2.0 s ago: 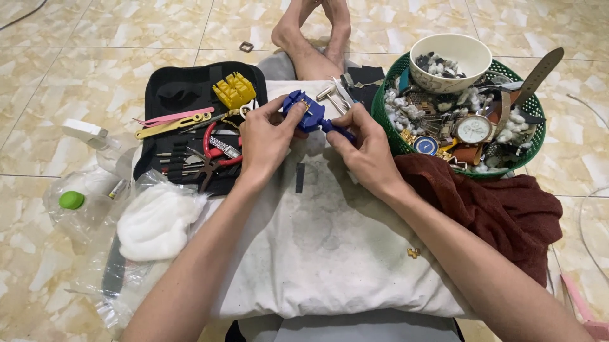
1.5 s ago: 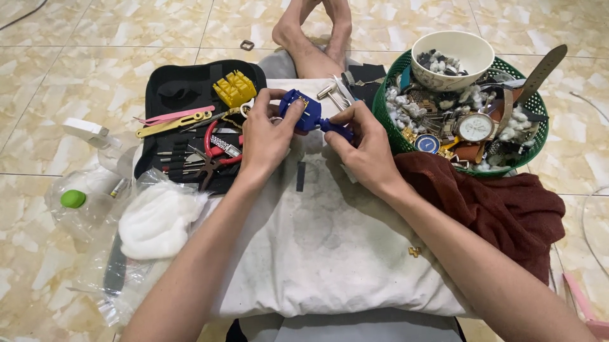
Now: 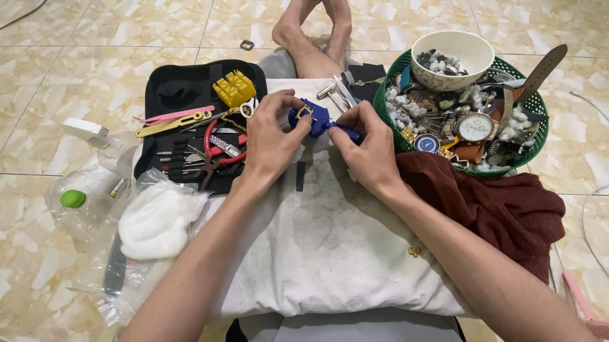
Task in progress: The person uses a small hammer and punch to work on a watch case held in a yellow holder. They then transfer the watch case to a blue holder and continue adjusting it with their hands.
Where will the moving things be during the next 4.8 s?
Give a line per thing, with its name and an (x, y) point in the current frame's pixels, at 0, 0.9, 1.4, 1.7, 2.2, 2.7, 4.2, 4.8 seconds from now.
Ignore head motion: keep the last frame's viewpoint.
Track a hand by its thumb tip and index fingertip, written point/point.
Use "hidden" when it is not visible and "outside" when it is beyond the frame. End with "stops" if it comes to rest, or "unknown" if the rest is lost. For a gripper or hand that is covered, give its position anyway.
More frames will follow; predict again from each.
blue watch link remover holder: (316, 119) (323, 130) stops
gold watch buckle: (304, 112) (336, 128) (339, 126) (335, 121) (325, 118) (326, 116) (325, 122) (326, 127)
left hand: (309, 116)/(303, 103) (332, 129)/(341, 119) (329, 126)/(339, 118) (324, 118)/(335, 111) (316, 111)/(327, 106) (322, 120)/(325, 112) (317, 112)/(323, 114) (317, 113)/(318, 122)
right hand: (333, 130)/(340, 123) (348, 116)/(341, 123) (352, 110)/(342, 124) (347, 110)/(341, 119) (338, 120)/(332, 122) (337, 123)/(332, 121) (334, 120)/(330, 124) (334, 122)/(329, 136)

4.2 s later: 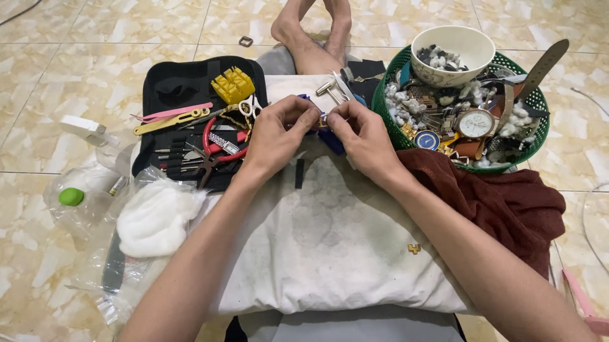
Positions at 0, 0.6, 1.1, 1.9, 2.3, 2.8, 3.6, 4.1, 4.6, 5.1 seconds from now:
left hand: (315, 111)/(320, 112) (314, 111)/(315, 120) (313, 106)/(320, 113) (298, 128)/(295, 85) (310, 141)/(312, 92) (313, 131)/(318, 101) (316, 128)/(319, 107) stops
right hand: (332, 118)/(327, 122) (332, 120)/(327, 135) (333, 119)/(328, 131) (338, 117)/(329, 111) (337, 120)/(328, 111) (337, 118)/(329, 109) stops

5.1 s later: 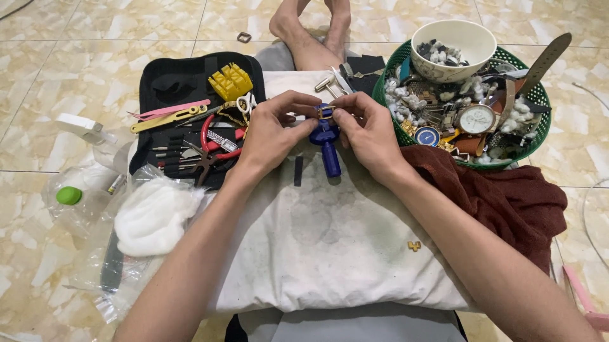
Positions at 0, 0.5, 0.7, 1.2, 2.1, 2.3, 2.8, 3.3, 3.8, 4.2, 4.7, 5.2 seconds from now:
left hand: (313, 125)/(320, 103) (317, 125)/(319, 100) (319, 123)/(319, 100) (319, 126)/(319, 106) (320, 122)/(319, 102) (317, 121)/(317, 103) (319, 113)/(322, 104) (320, 119)/(318, 111) (320, 125)/(321, 116) (320, 122)/(320, 116) (322, 122)/(321, 116) (319, 113)/(317, 108)
right hand: (340, 113)/(331, 106) (339, 114)/(331, 106) (339, 113)/(330, 107) (337, 115)/(330, 107) (339, 113)/(331, 106) (341, 113)/(329, 105) (336, 120)/(333, 101) (334, 120)/(339, 110) (333, 124)/(343, 112) (332, 125)/(345, 115) (332, 122)/(349, 112) (330, 120)/(335, 110)

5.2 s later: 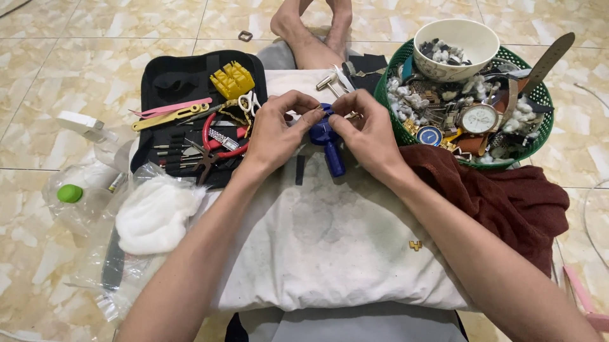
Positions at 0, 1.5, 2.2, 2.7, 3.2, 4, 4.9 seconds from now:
blue watch link remover holder: (326, 137) (326, 137) (326, 137) (309, 135) (314, 151) stops
gold watch buckle: (324, 111) hidden hidden (299, 97) stops
left hand: (320, 112)/(318, 107) (321, 114)/(321, 114) (301, 104)/(299, 99) (303, 103)/(301, 95) (306, 98)/(305, 92) (297, 103)/(295, 86) (294, 93)/(295, 92)
right hand: (331, 119)/(337, 110) (335, 118)/(331, 125) (336, 115)/(332, 116) (317, 135)/(322, 125) (353, 110)/(336, 107) (319, 117)/(313, 115) (321, 117)/(315, 110)

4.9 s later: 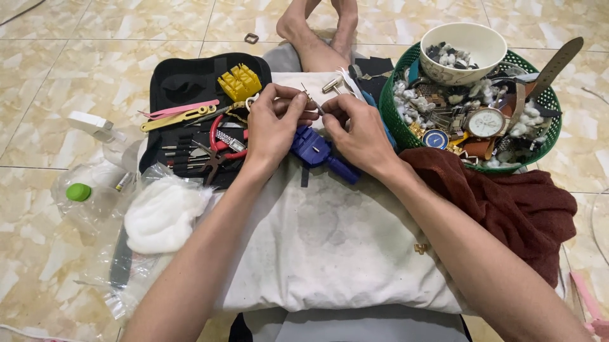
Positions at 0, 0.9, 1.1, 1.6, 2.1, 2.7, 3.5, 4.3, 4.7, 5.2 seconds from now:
left hand: (301, 95)/(302, 94) (306, 100)/(306, 101) (306, 100)/(308, 100) (311, 104)/(312, 101) (309, 103)/(311, 99) (309, 104)/(311, 102) (310, 110)/(313, 106) (311, 111)/(315, 106) (313, 105)/(315, 102) (316, 109)/(310, 96)

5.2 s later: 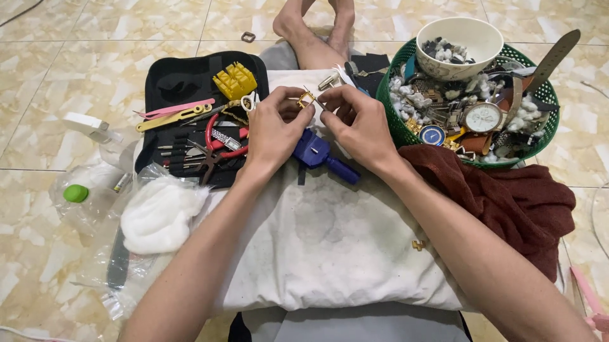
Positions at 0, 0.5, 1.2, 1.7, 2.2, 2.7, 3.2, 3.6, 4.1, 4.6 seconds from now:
blue watch link remover holder: (320, 154) (320, 154) (316, 152) (324, 137) (324, 145) (323, 144) (324, 144) (323, 142) (333, 143) (329, 140)
gold watch buckle: (305, 99) (294, 91) (309, 92) (315, 100) (322, 109) (317, 113) (318, 113) (315, 106) (306, 100) (315, 104)
left hand: (311, 109)/(305, 95) (297, 99)/(294, 91) (304, 98)/(308, 95) (311, 102)/(314, 104) (320, 109)/(321, 110) (314, 115)/(316, 111) (315, 118)/(318, 112) (308, 109)/(310, 104) (299, 104)/(302, 100) (310, 107)/(317, 97)
right hand: (328, 117)/(321, 100) (334, 112)/(323, 109) (302, 180)/(310, 127) (309, 151)/(338, 116) (328, 138)/(337, 117) (332, 133)/(334, 114) (331, 132)/(332, 113) (314, 147)/(327, 110) (340, 126)/(343, 104) (325, 157)/(334, 107)

